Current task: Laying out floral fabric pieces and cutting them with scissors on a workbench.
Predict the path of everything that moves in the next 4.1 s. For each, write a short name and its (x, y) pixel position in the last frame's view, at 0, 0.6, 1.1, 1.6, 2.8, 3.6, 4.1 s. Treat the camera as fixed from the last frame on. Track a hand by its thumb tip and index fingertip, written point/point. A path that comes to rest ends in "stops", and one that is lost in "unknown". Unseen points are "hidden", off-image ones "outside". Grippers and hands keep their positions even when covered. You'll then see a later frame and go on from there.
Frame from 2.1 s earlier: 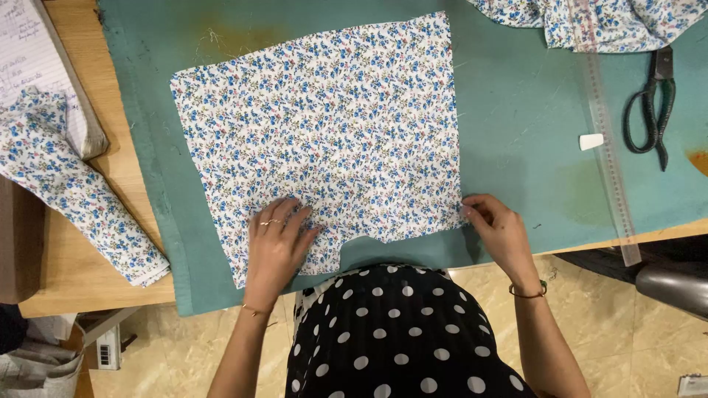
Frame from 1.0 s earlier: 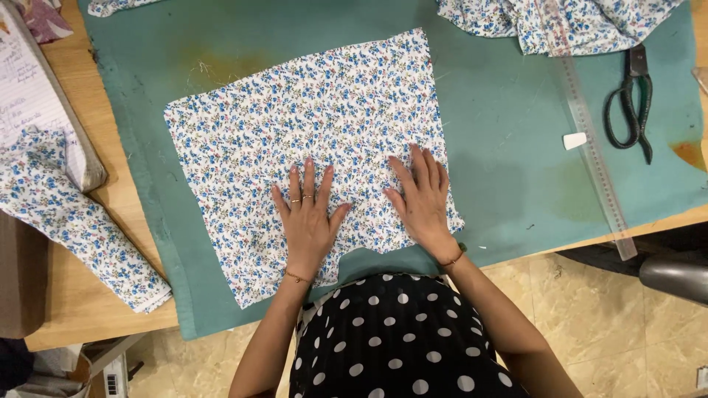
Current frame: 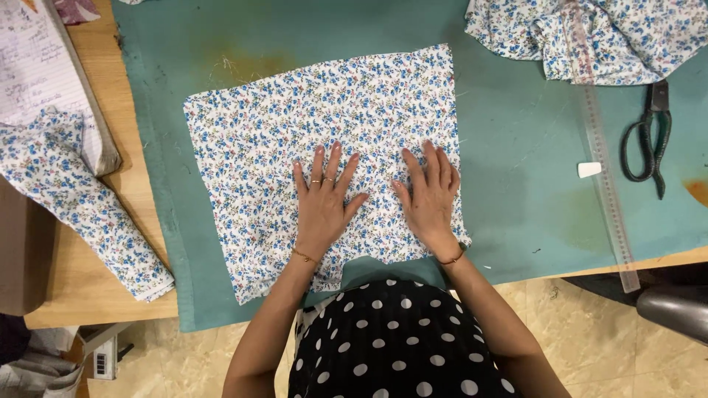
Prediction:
floral fabric bodice panel: (330, 168) (330, 168) (330, 168) (330, 168) (330, 168) (330, 168) (344, 172)
left hand: (368, 194)/(356, 156) (358, 186)/(338, 149) (332, 167)/(307, 131) (333, 163)/(308, 127) (389, 144)/(385, 123) (436, 203)/(440, 159) (353, 248)/(336, 211)
right hand: (394, 183)/(405, 152) (397, 175)/(414, 142) (398, 158)/(413, 128) (405, 172)/(421, 143) (407, 135)/(419, 111) (448, 238)/(458, 219) (467, 235)/(477, 235)

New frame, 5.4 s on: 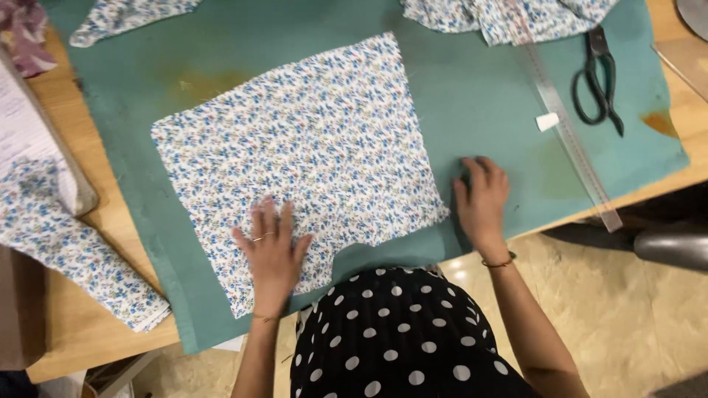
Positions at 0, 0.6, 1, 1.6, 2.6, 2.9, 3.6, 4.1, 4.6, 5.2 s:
floral fabric bodice panel: (301, 174) (308, 162) (310, 164) (308, 172) (317, 182) (308, 179) (314, 178) (317, 179) (315, 180) (266, 47)
left hand: (316, 238)/(293, 203) (316, 237)/(295, 204) (315, 237)/(295, 205) (328, 216)/(307, 181) (191, 147)/(180, 151) (178, 147)/(169, 147) (174, 144)/(144, 134) (188, 144)/(168, 139) (184, 147)/(166, 141) (29, 147)/outside
right hand: (455, 183)/(465, 162) (452, 204)/(461, 205) (456, 200)/(465, 205) (371, 187)/(381, 160) (392, 82)/(401, 87) (399, 74)/(403, 72) (410, 66)/(409, 64) (395, 74)/(398, 75) (392, 71)/(396, 73) outside

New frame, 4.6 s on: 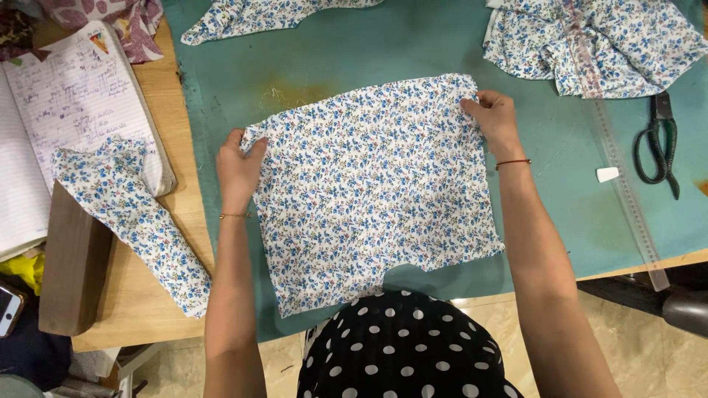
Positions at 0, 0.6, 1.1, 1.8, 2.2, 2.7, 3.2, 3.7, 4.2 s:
floral fabric bodice panel: (374, 190) (398, 63) hidden hidden hidden (423, 151) stops
floral fabric bodice panel: hidden hidden (386, 151) (383, 141) (401, 144) (386, 130) (321, 154) (321, 154) (314, 159)
large black tailor's scissors: (662, 119) (662, 119) (662, 119) (662, 119) (662, 119) (653, 129) (663, 146) (692, 243) (629, 212)
left hand: (266, 141)/(250, 133) (188, 118)/(164, 116) (312, 248)/(314, 235) (446, 207)/(446, 199) (454, 212)/(453, 205) (355, 165)/(351, 152) (429, 224)/(426, 205) (500, 225)/(503, 211) (366, 206)/(343, 185)
right hand: (462, 101)/(465, 103) (631, 42)/(637, 40) (530, 197)/(538, 181) (539, 219)/(538, 210) (608, 198)/(611, 187) (637, 165)/(657, 149) (651, 191)/(677, 179) (660, 283)/(681, 282) (604, 242)/(636, 237)

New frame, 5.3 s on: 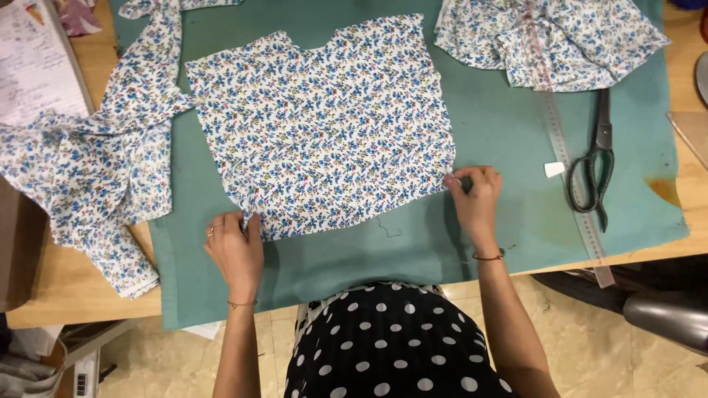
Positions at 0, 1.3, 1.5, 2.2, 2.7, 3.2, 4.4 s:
floral fabric bodice panel: (326, 130) (345, 127) (344, 127) (352, 141) (355, 144) (357, 148) (325, 162)
left hand: (254, 219)/(242, 218) (267, 219)/(245, 204) (268, 222)/(249, 203) (274, 247)/(268, 233) (270, 249)/(264, 235) (276, 246)/(264, 234) (450, 235)/(449, 192)
right hand: (447, 179)/(458, 176) (501, 169)/(504, 163) (492, 173)/(494, 167) (496, 191)/(506, 184) (502, 191)/(511, 186) (508, 193)/(514, 184) (598, 191)/(621, 166)

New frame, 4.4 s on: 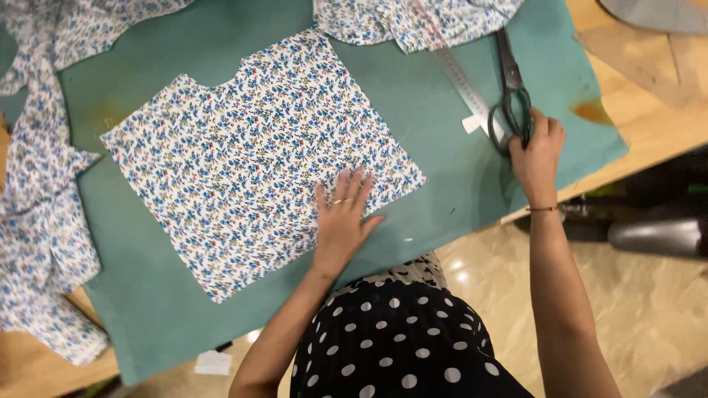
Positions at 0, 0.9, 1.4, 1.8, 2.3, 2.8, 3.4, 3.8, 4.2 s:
large black tailor's scissors: (512, 84) (548, 88) (470, 135) (459, 135) (445, 141) stops
left hand: (384, 219)/(370, 177) (408, 224)/(405, 214) (394, 225)/(385, 213) (391, 226)/(380, 209) stops
right hand: (520, 139)/(534, 109) (586, 132)/(553, 97) (511, 119)/(473, 129) (492, 125)/(457, 138) (474, 139)/(442, 146) (468, 139)/(441, 144) (471, 142)/(442, 145) (467, 142)/(440, 146) (460, 144)/(440, 145)

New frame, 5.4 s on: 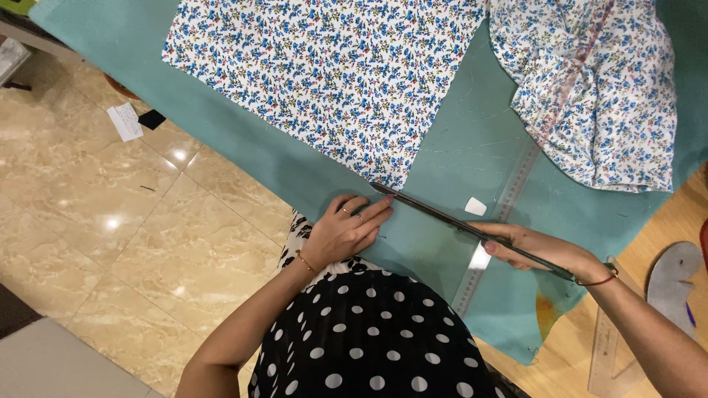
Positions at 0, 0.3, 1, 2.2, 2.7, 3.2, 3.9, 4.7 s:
floral fabric bodice panel: (332, 44) (332, 44) (332, 44) (294, 34) (310, 44) (309, 41) (311, 43) (317, 63)
large black tailor's scissors: (480, 234) (487, 255) (499, 249) (513, 245) stops
left hand: (376, 227)/(388, 210) (369, 223)/(372, 211) (381, 260)/(387, 248) (160, 60)/(149, 53) (174, 59)/(158, 27) (181, 75)/(166, 33) (180, 74)/(169, 26) (165, 61)/(173, 43)
right hand: (481, 247)/(464, 231) (489, 275)/(467, 243) (487, 281)/(500, 248) (295, 188)/(302, 173) (396, 217)/(402, 213) (374, 212)/(385, 219) (372, 212)/(383, 220) (398, 236)/(402, 235)

